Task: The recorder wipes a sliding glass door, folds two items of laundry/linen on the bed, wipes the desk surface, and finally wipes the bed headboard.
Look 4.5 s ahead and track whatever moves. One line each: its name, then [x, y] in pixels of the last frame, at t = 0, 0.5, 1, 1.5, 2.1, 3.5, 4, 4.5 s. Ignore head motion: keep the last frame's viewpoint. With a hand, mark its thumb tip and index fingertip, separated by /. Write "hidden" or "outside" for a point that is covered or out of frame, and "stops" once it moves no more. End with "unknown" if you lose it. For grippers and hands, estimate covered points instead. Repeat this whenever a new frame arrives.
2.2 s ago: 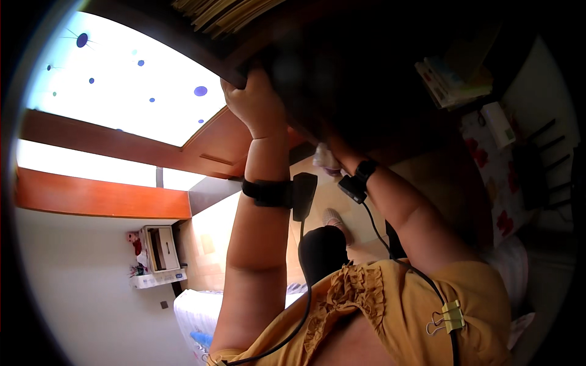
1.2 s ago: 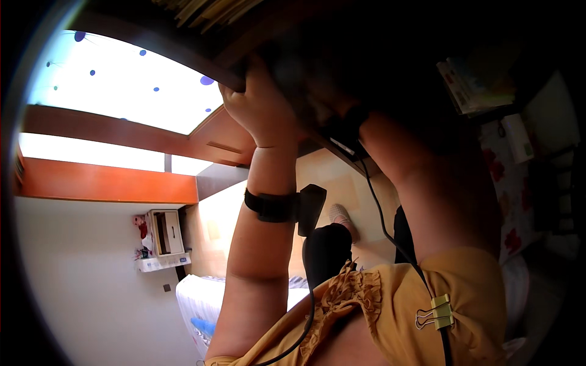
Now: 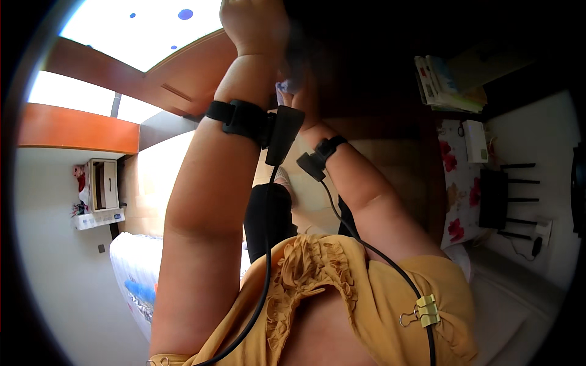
purple patterned cloth: [286, 87] [346, 119] [361, 105] [337, 124] [398, 98] [382, 114] [334, 129] [313, 151]
left hand: outside outside outside outside [313, 71]/[305, 64] [305, 145]/[309, 147] [294, 122]/[299, 121] [311, 139]/[318, 139]
right hand: [284, 86]/[302, 63] [346, 101]/[350, 98] [362, 89]/[373, 75] [343, 111]/[335, 99] [396, 84]/[411, 72] [380, 118]/[383, 101] [330, 121]/[333, 101] [317, 158]/[313, 151]

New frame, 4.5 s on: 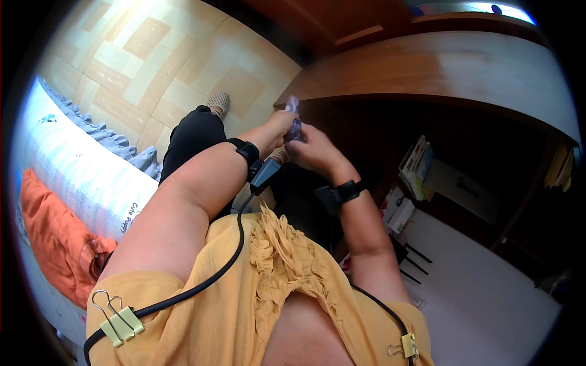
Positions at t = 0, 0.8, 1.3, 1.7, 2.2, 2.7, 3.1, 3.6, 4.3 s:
purple patterned cloth: [293, 121] [299, 106] [299, 102] [367, 60] [315, 74] [401, 72] [381, 49] [313, 81] [388, 96]
left hand: [299, 107]/[302, 112] [299, 95]/[304, 96] [302, 95]/[305, 95] [367, 84]/[369, 71] [325, 77]/[320, 83] [395, 91]/[397, 82] [386, 55]/[382, 55] [323, 75]/[318, 82] [378, 98]/[377, 98]
right hand: [298, 133]/[297, 122] [340, 98]/[344, 93] [339, 97]/[345, 93] [343, 93]/[350, 83] [339, 97]/[344, 89] [341, 92]/[347, 85] [338, 99]/[344, 93] [337, 103]/[342, 97] [349, 90]/[359, 82]

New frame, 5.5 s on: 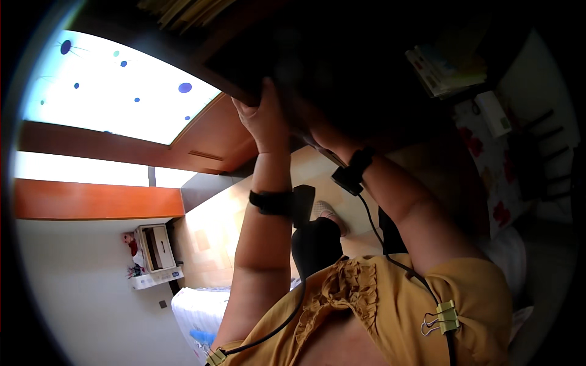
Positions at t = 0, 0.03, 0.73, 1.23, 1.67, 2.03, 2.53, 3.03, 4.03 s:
purple patterned cloth: hidden hidden hidden hidden [356, 149] [352, 148] [348, 147] [393, 163] [475, 200]
left hand: [263, 78]/[247, 75] [262, 78]/[246, 76] [257, 83]/[246, 84] [256, 85]/[245, 87] [253, 85]/[240, 87] [253, 83]/[241, 78] [257, 76]/[240, 70] [264, 81]/[251, 84] [263, 73]/[247, 68]
right hand: [291, 104]/[278, 96] [298, 102]/[282, 97] [266, 86]/[254, 74] [287, 85]/[283, 75] [338, 130]/[335, 119] [352, 100]/[350, 85] [343, 145]/[333, 137] [351, 76]/[349, 64] [476, 211]/[480, 198]

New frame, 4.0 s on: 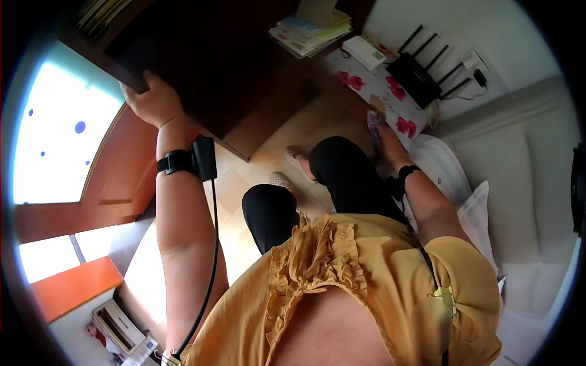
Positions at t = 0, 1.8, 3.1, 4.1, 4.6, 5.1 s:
purple patterned cloth: [375, 126] [550, 125] hidden hidden hidden [574, 183]
left hand: [148, 67]/[134, 69] [384, 96]/[383, 84] unknown
right hand: [380, 135]/[379, 122] [541, 128]/[554, 124] unknown

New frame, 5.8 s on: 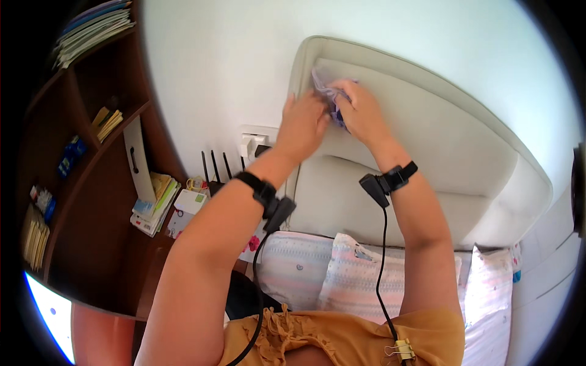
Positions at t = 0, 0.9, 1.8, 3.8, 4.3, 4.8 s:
purple patterned cloth: [330, 93] [295, 78] [276, 214] [291, 243] [288, 199] [320, 165]
left hand: [322, 115]/[324, 94] [297, 43]/[298, 42] [270, 193]/[273, 203] [293, 230]/[291, 227] [274, 166]/[288, 169] [309, 157]/[304, 147]
right hand: [339, 89]/[334, 82] [318, 64]/[322, 53] unknown

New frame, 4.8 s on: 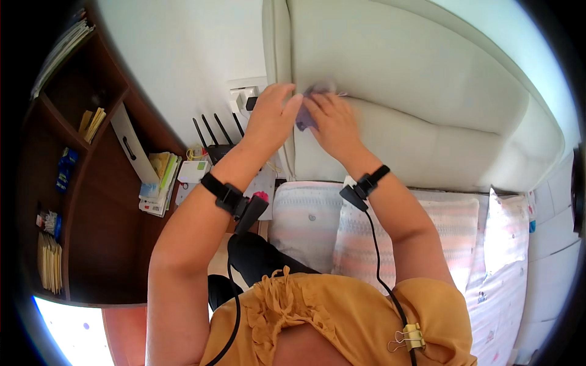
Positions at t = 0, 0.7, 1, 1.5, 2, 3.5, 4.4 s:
purple patterned cloth: [313, 103] [418, 136] [440, 122] [373, 62] [364, 122] [350, 71] [306, 90]
left hand: [297, 94]/[291, 86] [292, 107]/[299, 76] [292, 109]/[298, 76] [292, 116]/[298, 77] [290, 112]/[298, 77] [283, 106]/[295, 78] [288, 110]/[294, 91]
right hand: [314, 122]/[311, 98] [417, 131]/[427, 125] [444, 111]/[455, 107] [351, 73]/[373, 50] [367, 136]/[360, 119] [360, 88]/[356, 70] [322, 100]/[304, 95]

